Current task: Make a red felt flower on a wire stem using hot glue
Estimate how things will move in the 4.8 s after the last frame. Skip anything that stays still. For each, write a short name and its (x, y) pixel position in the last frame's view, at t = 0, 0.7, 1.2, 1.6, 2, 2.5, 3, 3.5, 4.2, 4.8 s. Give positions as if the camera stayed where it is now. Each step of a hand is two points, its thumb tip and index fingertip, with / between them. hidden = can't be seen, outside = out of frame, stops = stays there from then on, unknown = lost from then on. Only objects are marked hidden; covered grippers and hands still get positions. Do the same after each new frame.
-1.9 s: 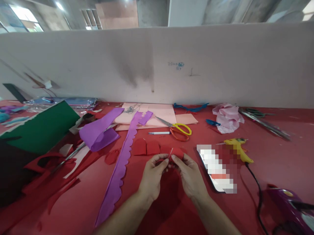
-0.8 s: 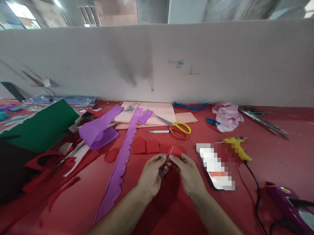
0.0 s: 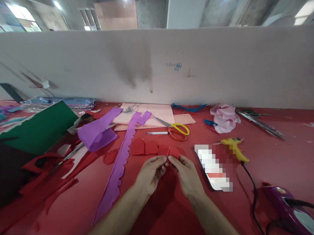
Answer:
thin wire stem: (161, 173) (163, 173) (163, 172) (163, 180) (166, 180) (171, 183) (177, 182) (178, 179) (178, 173) (186, 181)
red felt petal: (174, 153) (173, 153) (175, 154) (174, 154) (170, 153) (168, 152) (167, 152) (168, 152) (164, 151) (164, 150)
left hand: (167, 159)/(167, 158) (169, 159)/(168, 161) (171, 162)/(170, 161) (168, 163)/(168, 162) (166, 160)/(164, 159) (165, 158)/(164, 159) (165, 157)/(163, 159) (166, 158)/(165, 158) (160, 153)/(158, 154) (160, 155)/(158, 155)
right hand: (170, 157)/(168, 156) (169, 157)/(168, 158) (170, 158)/(170, 161) (169, 158)/(169, 161) (168, 158)/(167, 156) (165, 160)/(164, 157) (165, 160)/(166, 165) (168, 160)/(170, 166) (166, 165)/(167, 159) (167, 162)/(163, 158)

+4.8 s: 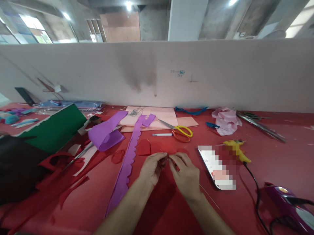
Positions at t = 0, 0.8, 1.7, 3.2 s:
thin wire stem: (191, 178) (191, 173) (191, 170) (164, 166)
red felt petal: (170, 149) (171, 149) (167, 147) (176, 158)
left hand: (166, 154)/(164, 155) (173, 160)/(170, 156) (165, 156)/(160, 146) (173, 158)/(172, 157)
right hand: (173, 160)/(169, 157) (175, 158)/(173, 157) (171, 154)/(169, 154) (175, 152)/(174, 153)

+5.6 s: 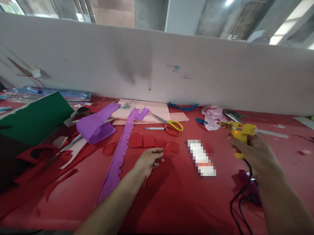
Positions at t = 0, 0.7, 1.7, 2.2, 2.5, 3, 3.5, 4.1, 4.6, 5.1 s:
yellow hot glue gun: (241, 134) (190, 160) (186, 158) (186, 158) (187, 157) stops
right hand: (228, 138)/(229, 139) (184, 165)/(183, 173) (181, 164)/(186, 176) (181, 163)/(183, 171) (181, 162)/(184, 171) stops

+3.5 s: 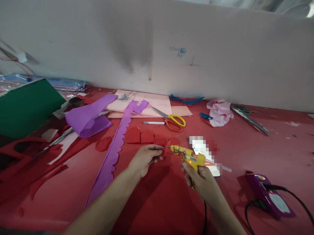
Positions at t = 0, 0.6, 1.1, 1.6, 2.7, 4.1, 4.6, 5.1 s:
yellow hot glue gun: (191, 158) (191, 158) (191, 158) (192, 158) (230, 141) stops
left hand: (163, 153)/(164, 150) (162, 153)/(164, 150) (163, 153)/(164, 150) (164, 154)/(164, 150) (164, 154)/(164, 150) (165, 148)/(165, 152) (166, 150)/(164, 153) (167, 149)/(165, 153)
right hand: (183, 162)/(184, 172) (183, 163)/(184, 173) (184, 163)/(184, 172) (184, 162)/(185, 172) (224, 137)/(227, 133) (173, 142)/(174, 141) stops

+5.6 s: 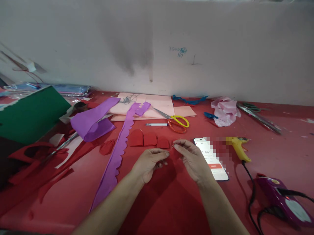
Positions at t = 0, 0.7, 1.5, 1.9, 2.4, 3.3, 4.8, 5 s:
thin wire stem: (161, 164) (162, 165) (162, 166) (163, 165) (163, 169) (173, 179) (168, 166) (168, 167)
red felt petal: (174, 153) (174, 154) (175, 154) (173, 151) (173, 149) (171, 148) (163, 144) (162, 144)
left hand: (171, 154)/(169, 155) (171, 155)/(169, 156) (172, 156)/(170, 158) (170, 155)/(169, 156) (170, 156)/(167, 156) (168, 153)/(164, 153) (162, 145)/(158, 146) (162, 145)/(157, 146)
right hand: (176, 145)/(176, 143) (175, 146)/(176, 143) (174, 147)/(174, 145) (173, 147)/(173, 141) (174, 147)/(175, 140) (176, 145)/(179, 146) (165, 157)/(163, 160) (164, 157)/(163, 160)

